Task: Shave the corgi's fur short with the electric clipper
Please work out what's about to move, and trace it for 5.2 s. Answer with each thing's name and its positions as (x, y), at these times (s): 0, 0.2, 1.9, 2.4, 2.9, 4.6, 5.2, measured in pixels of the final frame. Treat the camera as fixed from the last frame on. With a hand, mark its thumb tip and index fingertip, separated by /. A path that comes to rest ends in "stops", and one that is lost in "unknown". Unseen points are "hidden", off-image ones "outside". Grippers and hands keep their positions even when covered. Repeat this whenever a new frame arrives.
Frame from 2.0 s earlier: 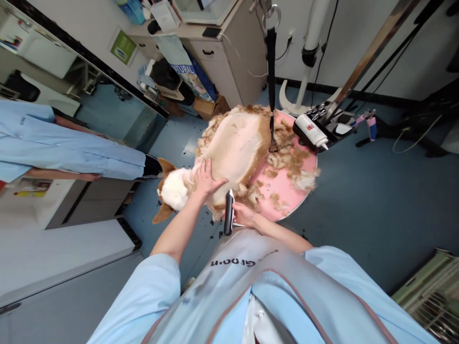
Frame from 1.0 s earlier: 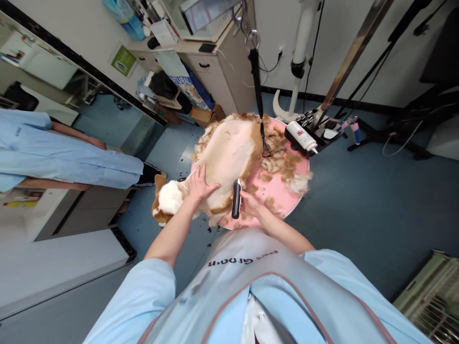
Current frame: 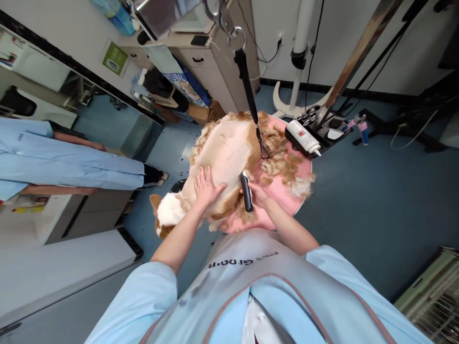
black electric clipper: (246, 192) (240, 205) hidden (247, 177) (228, 189) (229, 233) (203, 234)
right hand: (245, 183)/(242, 190) (239, 191)/(236, 198) unknown

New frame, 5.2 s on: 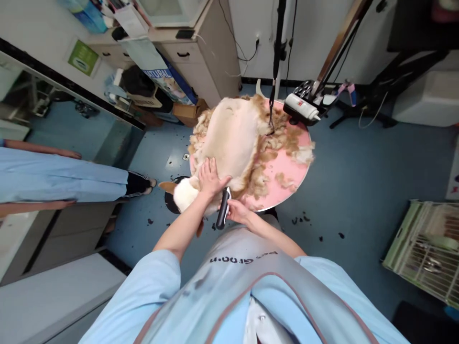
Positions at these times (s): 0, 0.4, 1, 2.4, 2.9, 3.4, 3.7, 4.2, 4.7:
black electric clipper: (223, 208) (215, 214) (218, 198) (206, 175) (206, 174) (205, 173) (202, 175) (208, 176) (212, 175)
left hand: (229, 177)/(212, 158) (226, 174)/(211, 154) (222, 164)/(208, 141) (217, 152)/(207, 127) (218, 152)/(206, 128) (219, 151)/(209, 128) (219, 152)/(210, 128) (218, 147)/(210, 124) (217, 146)/(210, 124)
right hand: (223, 200)/(221, 204) (218, 204)/(214, 205) (220, 190)/(216, 193) (208, 173)/(206, 174) unknown

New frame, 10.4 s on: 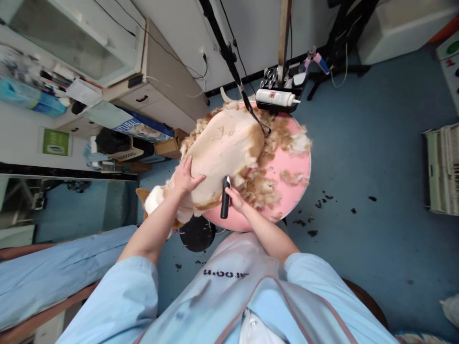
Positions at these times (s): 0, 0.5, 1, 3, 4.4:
black electric clipper: (225, 198) (232, 191) hidden (224, 199) (242, 183)
right hand: (224, 187)/(222, 194) (231, 181)/(230, 189) unknown

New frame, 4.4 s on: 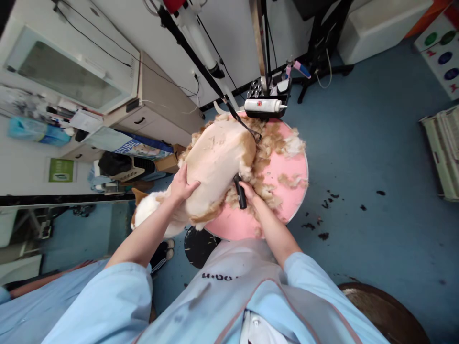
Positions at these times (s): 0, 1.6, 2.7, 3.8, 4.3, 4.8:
black electric clipper: (240, 191) (211, 225) (223, 217) (222, 219) (225, 208) (228, 207)
right hand: (238, 181)/(236, 187) (209, 214)/(203, 221) (221, 207)/(217, 214) (222, 205)/(217, 212) (227, 198)/(222, 205) unknown

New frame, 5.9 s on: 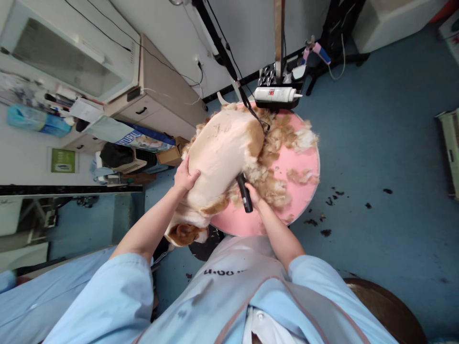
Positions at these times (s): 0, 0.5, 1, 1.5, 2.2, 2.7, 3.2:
black electric clipper: (245, 193) (242, 190) (247, 196) (240, 196) (235, 190) (226, 190) (218, 191)
left hand: (201, 170)/(189, 154) (201, 171)/(190, 155) (236, 174)/(215, 152) (227, 182)/(212, 159) (231, 182)/(217, 160) (224, 178)/(210, 162) (217, 177)/(208, 164)
right hand: (243, 180)/(238, 187) (243, 177)/(239, 185) (246, 185)/(243, 195) (237, 182)/(239, 189) (235, 173)/(239, 181) unknown

